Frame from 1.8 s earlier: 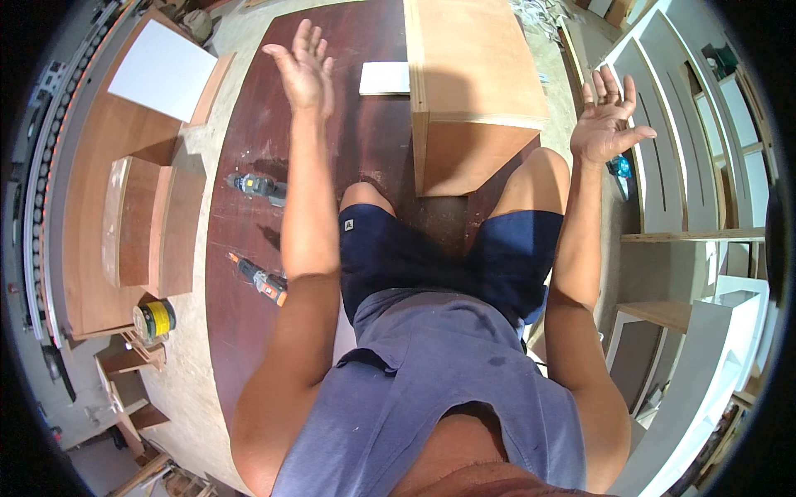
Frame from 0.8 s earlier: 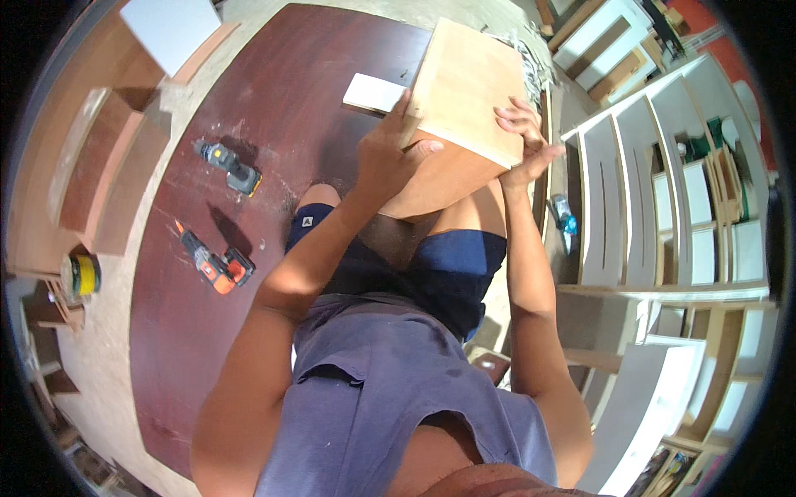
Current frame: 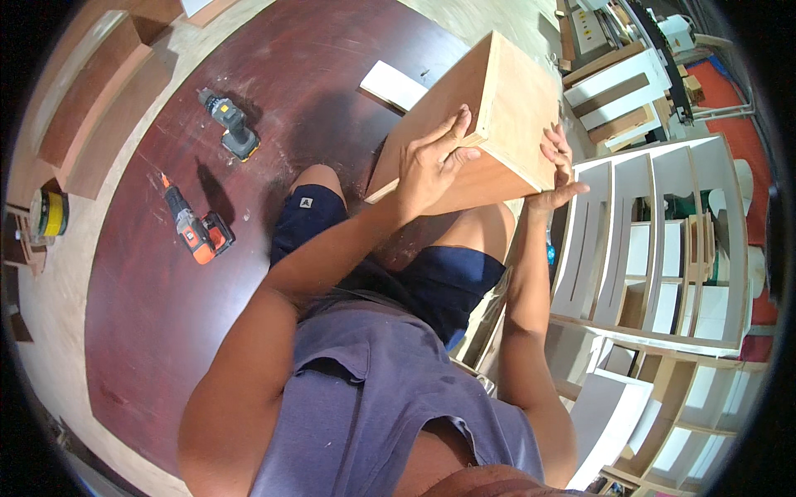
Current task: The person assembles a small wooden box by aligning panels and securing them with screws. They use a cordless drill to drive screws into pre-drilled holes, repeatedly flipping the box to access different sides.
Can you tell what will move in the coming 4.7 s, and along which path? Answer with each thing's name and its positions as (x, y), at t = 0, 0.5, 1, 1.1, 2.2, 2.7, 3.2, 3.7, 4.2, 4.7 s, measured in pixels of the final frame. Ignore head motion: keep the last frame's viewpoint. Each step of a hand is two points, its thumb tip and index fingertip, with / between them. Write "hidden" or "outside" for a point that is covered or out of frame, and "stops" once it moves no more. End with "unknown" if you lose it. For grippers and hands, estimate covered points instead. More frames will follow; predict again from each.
plywood box: (473, 124) (475, 120) (481, 113) (475, 108) (460, 145) (461, 138) (466, 119) stops
orange and black cordless drill: (197, 230) (197, 230) (197, 230) (197, 230) (185, 223) (302, 166) (363, 169) stops
left hand: (476, 153)/(469, 109) (474, 164)/(471, 132) (478, 159)/(477, 138) (484, 162)/(481, 143) (195, 218)/(181, 217) (283, 193)/(295, 156) (337, 201)/(356, 173) (337, 203)/(355, 177) stops
right hand: (591, 195)/(537, 150) (511, 147)/(551, 148) (491, 154)/(548, 138) (492, 161)/(545, 136) (509, 173)/(494, 121) (502, 163)/(491, 111) stops

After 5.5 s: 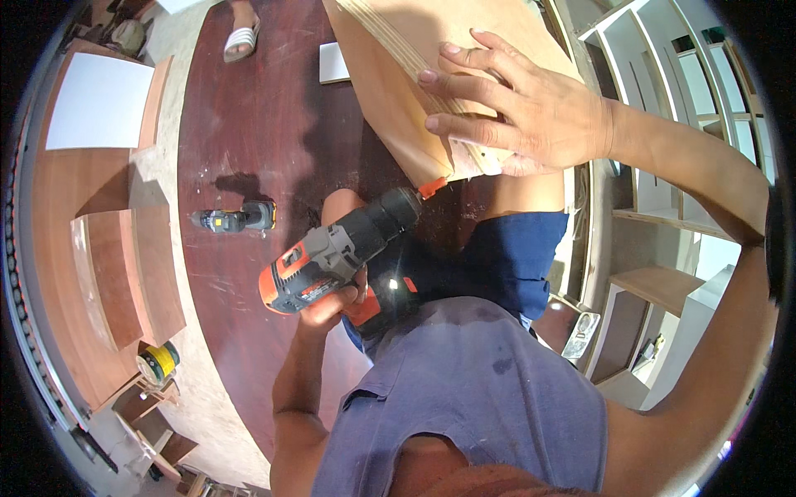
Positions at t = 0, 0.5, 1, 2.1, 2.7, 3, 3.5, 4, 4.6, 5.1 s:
plywood box: (429, 68) (428, 64) (424, 60) (418, 90) (439, 81) (419, 89) (402, 96) (389, 106) (419, 90) (444, 92)
orange and black cordless drill: (338, 261) (345, 264) (343, 257) (331, 254) (302, 273) (251, 347) (258, 308) stops
left hand: (353, 295)/(354, 253) (363, 293)/(364, 267) (367, 291)/(369, 260) (338, 265)/(344, 235) (314, 286)/(317, 257) (243, 391)/(240, 331) (252, 319)/(252, 299) (267, 282)/(263, 280) (294, 208)/(292, 201) (418, 176)/(418, 161)
right hand: (502, 164)/(430, 120) (496, 177)/(431, 123) (485, 147)/(427, 117) (475, 171)/(413, 132) (495, 149)/(440, 108) (496, 151)/(444, 104) (498, 159)/(444, 105) (508, 157)/(455, 108) (501, 168)/(448, 111) (486, 155)/(433, 104)

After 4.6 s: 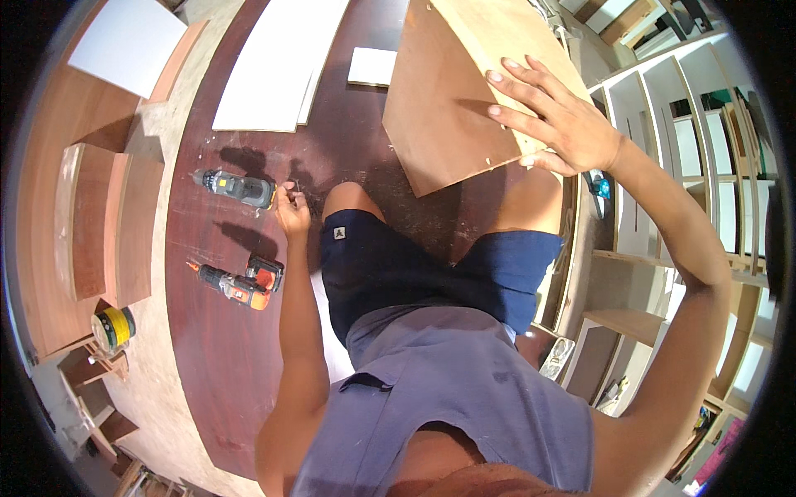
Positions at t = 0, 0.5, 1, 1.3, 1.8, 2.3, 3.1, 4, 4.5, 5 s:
plywood box: (473, 87) (494, 92) (495, 94) (484, 83) (454, 91) (467, 85) hidden (461, 92) (460, 94) (468, 92)
grey and yellow cordless drill: (238, 188) (238, 188) (238, 188) (238, 188) (238, 188) (242, 209) (364, 241) (363, 234) (365, 237) (367, 239)
dark screw: hidden (460, 158) (473, 160) (475, 163) stops
left hand: (297, 192)/(296, 185) (448, 165)/(447, 154) (466, 167)/(463, 160) (462, 173)/(468, 161) (259, 193)/(234, 209) (259, 209)/(249, 201) (376, 268)/(358, 208) (372, 264)/(371, 235) (378, 261)/(366, 220) (378, 269)/(370, 213)
right hand: (526, 165)/(493, 109) (516, 151)/(483, 100) (520, 149)/(484, 103) (511, 152)/(476, 101) (528, 157)/(493, 111) (533, 161)/(495, 116) unknown

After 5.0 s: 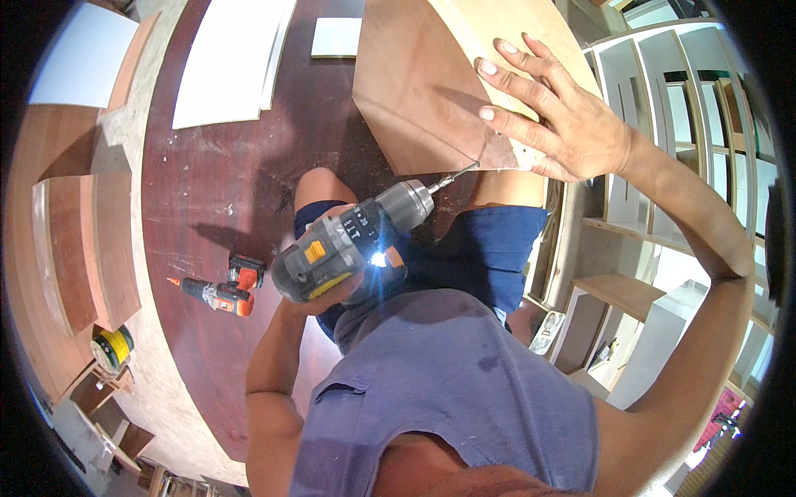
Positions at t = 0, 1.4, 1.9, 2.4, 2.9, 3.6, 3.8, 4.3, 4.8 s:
plywood box: (454, 81) (478, 60) (465, 59) (470, 58) (476, 52) (475, 54) (463, 69) (474, 94) (485, 103)
grey and yellow cordless drill: (346, 248) (345, 229) (351, 230) (371, 240) (390, 231) (271, 237) (235, 239) (205, 211) (238, 241)
left hand: (360, 278)/(346, 219) (356, 257)/(352, 202) (359, 260)/(350, 190) (378, 267)/(369, 207) (403, 267)/(403, 220) (262, 228)/(249, 209) (234, 231)/(205, 206) (188, 196)/(181, 190) (192, 160)/(167, 157)
right hand: (530, 167)/(480, 114) (517, 169)/(469, 114) (593, 106)/(557, 90) (596, 96)/(575, 93) (595, 94)/(574, 88) (466, 145)/(578, 98) (476, 135)/(574, 94) (438, 158)/(563, 141) (531, 131)/(571, 93)

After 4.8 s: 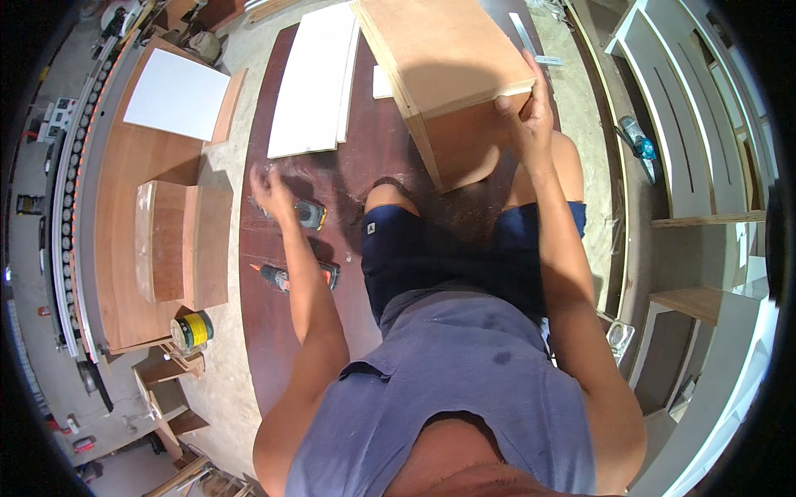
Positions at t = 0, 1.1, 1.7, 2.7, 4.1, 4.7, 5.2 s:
plywood box: (450, 84) (436, 80) (437, 85) (442, 65) (433, 86) (434, 83) (438, 58)
orange and black cordless drill: (286, 277) (286, 277) (286, 277) (286, 277) (286, 277) (299, 281) (213, 294)
left hand: (274, 168)/(256, 166) (382, 107)/(366, 75) (385, 107)/(368, 75) (479, 114)/(470, 77) (414, 165)/(393, 152) (312, 263)/(305, 272) (225, 285)/(214, 278)
right hand: (494, 94)/(526, 54) (453, 91)/(465, 84) (467, 98)/(464, 85) (486, 119)/(480, 68) (487, 112)/(485, 55) (530, 133)/(493, 62) (496, 99)/(493, 81)

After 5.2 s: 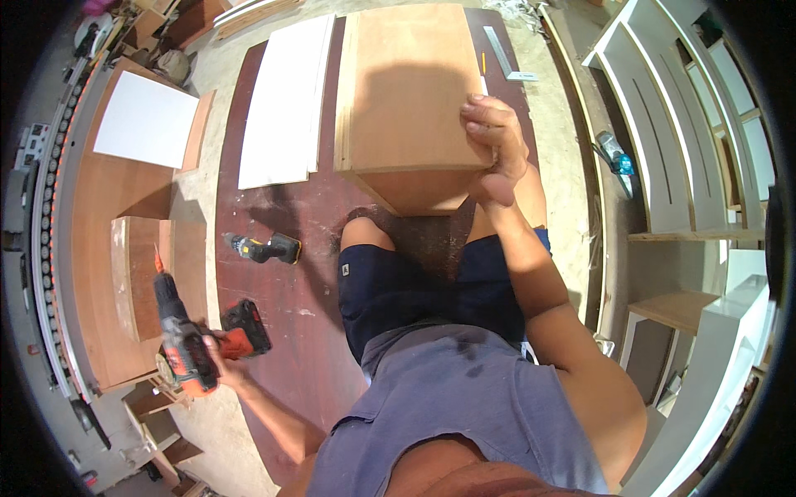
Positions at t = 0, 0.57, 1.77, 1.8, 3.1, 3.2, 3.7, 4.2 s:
plywood box: (413, 109) (398, 89) (392, 88) (392, 88) (405, 88) (417, 87) (416, 119) (416, 119)
orange and black cordless drill: (199, 344) (238, 140) (218, 132) (214, 138) (315, 69) (354, 57) (177, 353) (296, 325)
left hand: (210, 338)/(198, 330) (251, 213)/(251, 155) (190, 218)/(233, 151) (179, 228)/(225, 160) (324, 176)/(347, 101) (362, 145)/(362, 101) (192, 390)/(177, 350) (274, 334)/(282, 317)
right hand: (476, 160)/(472, 132) (475, 211)/(460, 139) (469, 223)/(460, 141) (469, 226)/(459, 143) (426, 198)/(458, 140) (425, 190)/(463, 139) (430, 191)/(447, 172) (328, 244)/(331, 240)

